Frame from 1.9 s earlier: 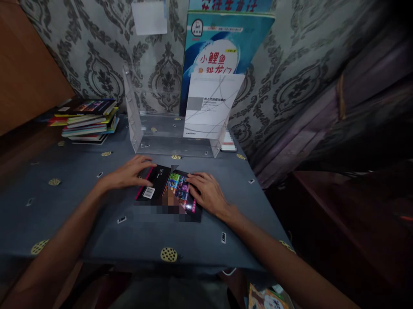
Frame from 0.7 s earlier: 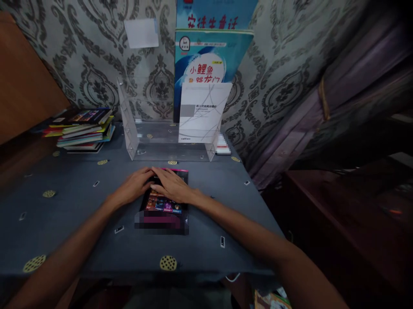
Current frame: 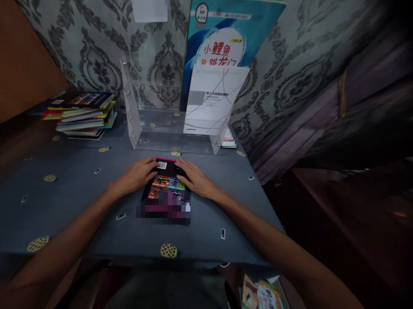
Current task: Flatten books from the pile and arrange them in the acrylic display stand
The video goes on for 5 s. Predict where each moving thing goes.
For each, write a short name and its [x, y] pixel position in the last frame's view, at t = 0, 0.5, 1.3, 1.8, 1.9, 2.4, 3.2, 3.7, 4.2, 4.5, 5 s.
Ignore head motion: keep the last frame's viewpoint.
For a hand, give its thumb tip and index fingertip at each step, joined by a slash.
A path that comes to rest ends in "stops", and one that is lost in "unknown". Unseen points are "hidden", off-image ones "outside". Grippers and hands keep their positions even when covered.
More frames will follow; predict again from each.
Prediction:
black and magenta book with purple burst cover: [166, 188] [162, 189] [153, 187] [152, 190] [151, 187] stops
left hand: [156, 172]/[160, 168] [162, 173]/[162, 166] [168, 176]/[171, 167] [142, 191]/[151, 185] [121, 187]/[128, 181] [113, 213]/[124, 200] [129, 227]/[148, 224] [156, 209]/[174, 205] [173, 192]/[188, 189] [177, 191]/[188, 188] [179, 191]/[188, 188]
right hand: [177, 176]/[171, 164] [186, 168]/[180, 165] [187, 172]/[181, 169] [182, 178]/[177, 176] [182, 179]/[177, 177] [182, 179]/[176, 178] [183, 176]/[177, 174] [188, 167]/[182, 164] [190, 164]/[182, 163] [177, 161]/[168, 159] [168, 158]/[161, 156]

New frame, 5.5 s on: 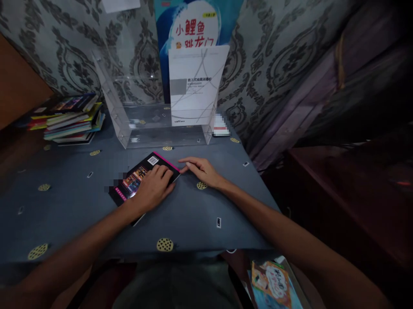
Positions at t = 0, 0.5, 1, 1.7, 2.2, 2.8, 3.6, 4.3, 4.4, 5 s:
black and magenta book with purple burst cover: [144, 184] [145, 183] [145, 184] [145, 183] [146, 183] [145, 183] [142, 185] [151, 180] [152, 179] [156, 175]
left hand: [174, 182]/[173, 176] [173, 180]/[169, 178] [172, 178]/[170, 176] [172, 178]/[170, 177] [173, 181]/[171, 176] [172, 181]/[171, 178] [161, 182]/[167, 174] [154, 178]/[156, 165] [155, 177]/[157, 164] [159, 172]/[160, 161]
right hand: [186, 163]/[177, 161] [189, 160]/[180, 157] [189, 162]/[180, 157] [189, 160]/[180, 157] [185, 165]/[176, 164] [187, 160]/[179, 159] [179, 174]/[175, 173] [172, 166]/[165, 160] [172, 162]/[165, 157] [173, 156]/[168, 151]

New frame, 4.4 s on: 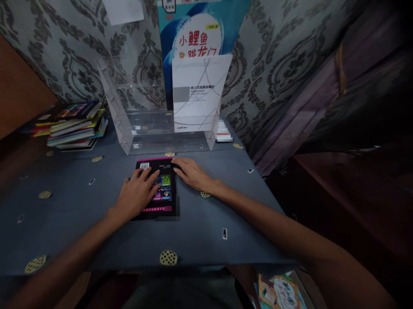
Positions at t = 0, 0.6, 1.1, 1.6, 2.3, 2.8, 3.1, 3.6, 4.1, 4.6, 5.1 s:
left hand: [157, 184]/[159, 172] [161, 180]/[162, 168] [177, 214]/[178, 198] [174, 210]/[177, 200] [174, 209]/[177, 200] [174, 209]/[177, 200] [175, 210]/[176, 201] [172, 208]/[177, 200] [174, 203]/[181, 194] [177, 171]/[180, 162] [174, 167]/[179, 160]
right hand: [174, 169]/[168, 164] [175, 163]/[171, 157] [175, 164]/[170, 156] [175, 166]/[171, 158] [187, 190]/[176, 182] [186, 193]/[174, 189] [185, 199]/[173, 197] [181, 208]/[178, 213] [181, 210]/[181, 216] [182, 213]/[185, 218] [167, 203]/[163, 198]

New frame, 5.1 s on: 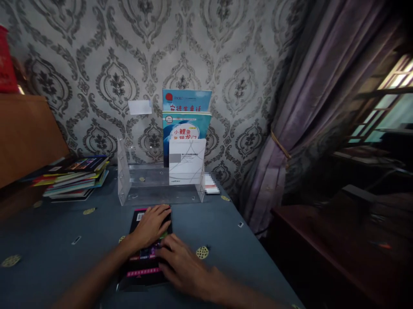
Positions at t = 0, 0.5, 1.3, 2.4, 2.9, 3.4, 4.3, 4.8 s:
black and magenta book with purple burst cover: [148, 241] [151, 243] [147, 240] [151, 218] [167, 237] [170, 232] [177, 205] [180, 203]
left hand: [167, 220]/[172, 211] [157, 206]/[162, 205] [141, 214]/[144, 208] [143, 214]/[147, 205] [154, 237]/[165, 228] unknown
right hand: [158, 266]/[154, 260] [154, 228]/[154, 209] [156, 264]/[154, 240] [168, 232]/[163, 231] [179, 220]/[183, 200] [182, 217]/[182, 212] [192, 194]/[189, 190] [194, 200]/[189, 197]

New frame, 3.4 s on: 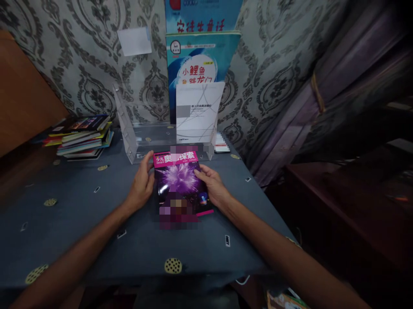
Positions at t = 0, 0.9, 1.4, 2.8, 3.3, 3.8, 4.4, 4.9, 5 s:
black and magenta book with purple burst cover: [180, 185] [187, 161] [190, 159] [202, 103] [196, 112] stops
right hand: [193, 172]/[192, 168] [204, 149]/[200, 146] [205, 156]/[200, 154] [219, 105]/[215, 102] [216, 113]/[213, 112] [218, 116]/[215, 106] [218, 115]/[215, 113] stops

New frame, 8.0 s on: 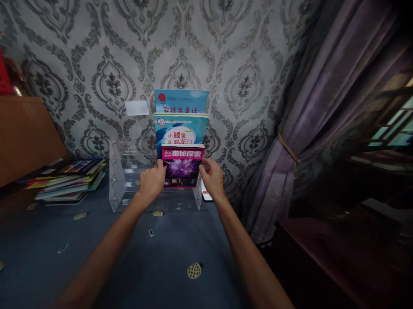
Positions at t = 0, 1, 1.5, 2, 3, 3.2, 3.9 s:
right hand: [200, 166]/[197, 160] [220, 189]/[205, 188] unknown

